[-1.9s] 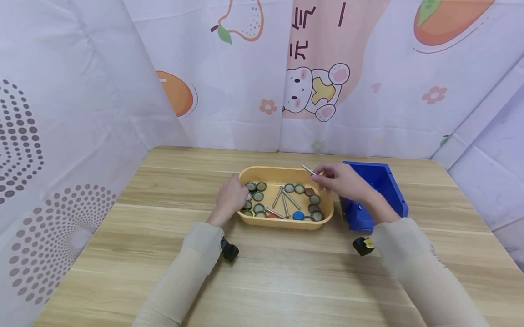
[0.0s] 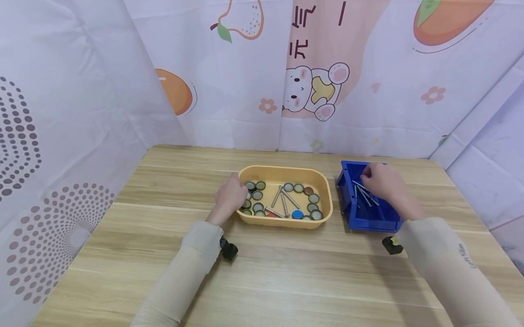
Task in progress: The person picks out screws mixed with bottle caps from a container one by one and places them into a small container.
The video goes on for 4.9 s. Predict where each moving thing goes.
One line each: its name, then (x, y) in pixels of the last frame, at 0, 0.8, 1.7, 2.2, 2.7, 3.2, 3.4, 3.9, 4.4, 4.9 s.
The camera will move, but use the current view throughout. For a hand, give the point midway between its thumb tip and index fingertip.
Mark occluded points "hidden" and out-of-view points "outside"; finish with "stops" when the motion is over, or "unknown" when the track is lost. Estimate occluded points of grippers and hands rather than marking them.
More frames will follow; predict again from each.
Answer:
long silver screw: (274, 213) (274, 213) (276, 209) (282, 211) (282, 196) (283, 193) (283, 194) (282, 196) (285, 197) (289, 193)
right hand: (370, 177) (306, 182) (281, 215) (287, 216) (286, 199) (286, 199) (286, 200) (285, 203) (288, 203) (293, 200)

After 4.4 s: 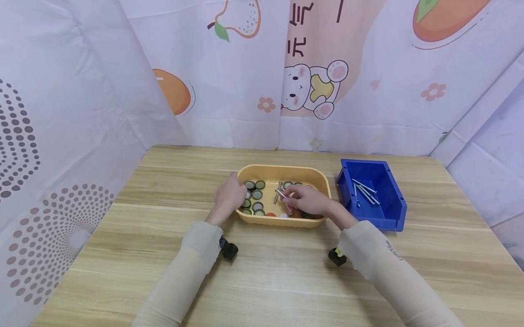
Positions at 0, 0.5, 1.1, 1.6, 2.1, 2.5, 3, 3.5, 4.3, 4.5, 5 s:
long silver screw: (284, 196) (288, 192) (305, 180) (331, 168) (362, 168) (362, 182) (367, 193) stops
right hand: (288, 203) (292, 199) (310, 187) (336, 174) (366, 174) (372, 186) (375, 179) (350, 167) (300, 188) (293, 197) (295, 205)

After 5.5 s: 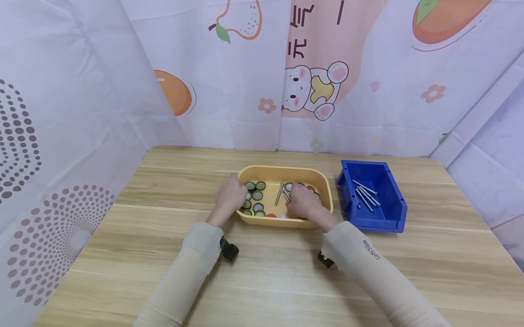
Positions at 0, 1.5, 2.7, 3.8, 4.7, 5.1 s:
long silver screw: (289, 195) (285, 194) (319, 172) (363, 178) hidden hidden
right hand: (295, 199) (291, 200) (325, 179) (371, 181) (347, 167) (330, 170)

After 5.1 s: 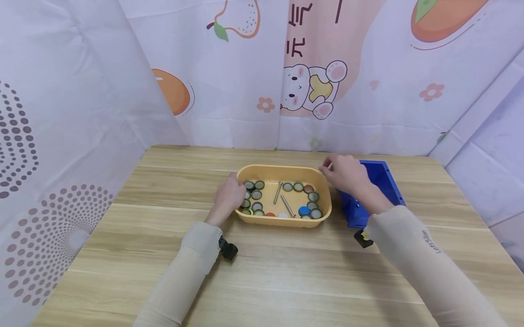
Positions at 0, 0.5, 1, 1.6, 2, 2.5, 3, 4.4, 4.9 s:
long silver screw: (287, 206) (287, 206) (285, 203) (284, 198) (285, 199) (286, 194) (284, 191) (307, 173) (335, 163)
right hand: (328, 169) (302, 189) (293, 213) (294, 198) (291, 202) (290, 196) (288, 198) (314, 179) (343, 168)

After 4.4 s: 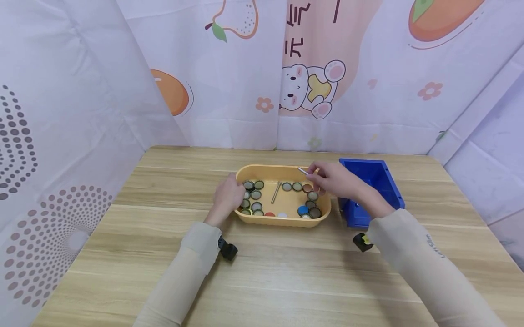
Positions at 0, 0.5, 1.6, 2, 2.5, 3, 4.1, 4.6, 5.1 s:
long silver screw: (306, 173) (334, 162) (360, 184) (360, 184) hidden hidden hidden hidden hidden
long silver screw: (276, 192) (276, 192) (276, 192) (276, 192) (276, 192) (276, 192) (275, 195) (276, 205) (276, 205)
right hand: (314, 179) (341, 167) (367, 173) (359, 164) (339, 161) (315, 168) (280, 197) (284, 205) (283, 207)

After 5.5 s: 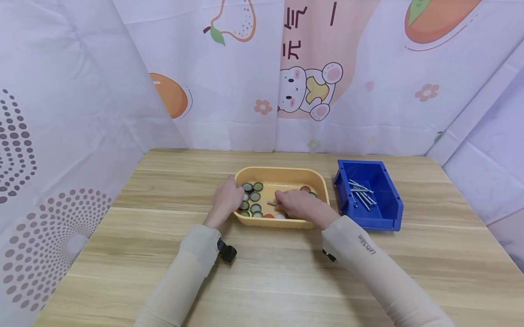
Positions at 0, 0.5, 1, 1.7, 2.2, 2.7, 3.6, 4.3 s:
long silver screw: (277, 204) (278, 198) (277, 196) (283, 187) (305, 175) (337, 166) (358, 184) (360, 185)
right hand: (283, 208) (284, 203) (283, 203) (290, 193) (313, 181) (345, 172) (367, 186) (368, 182)

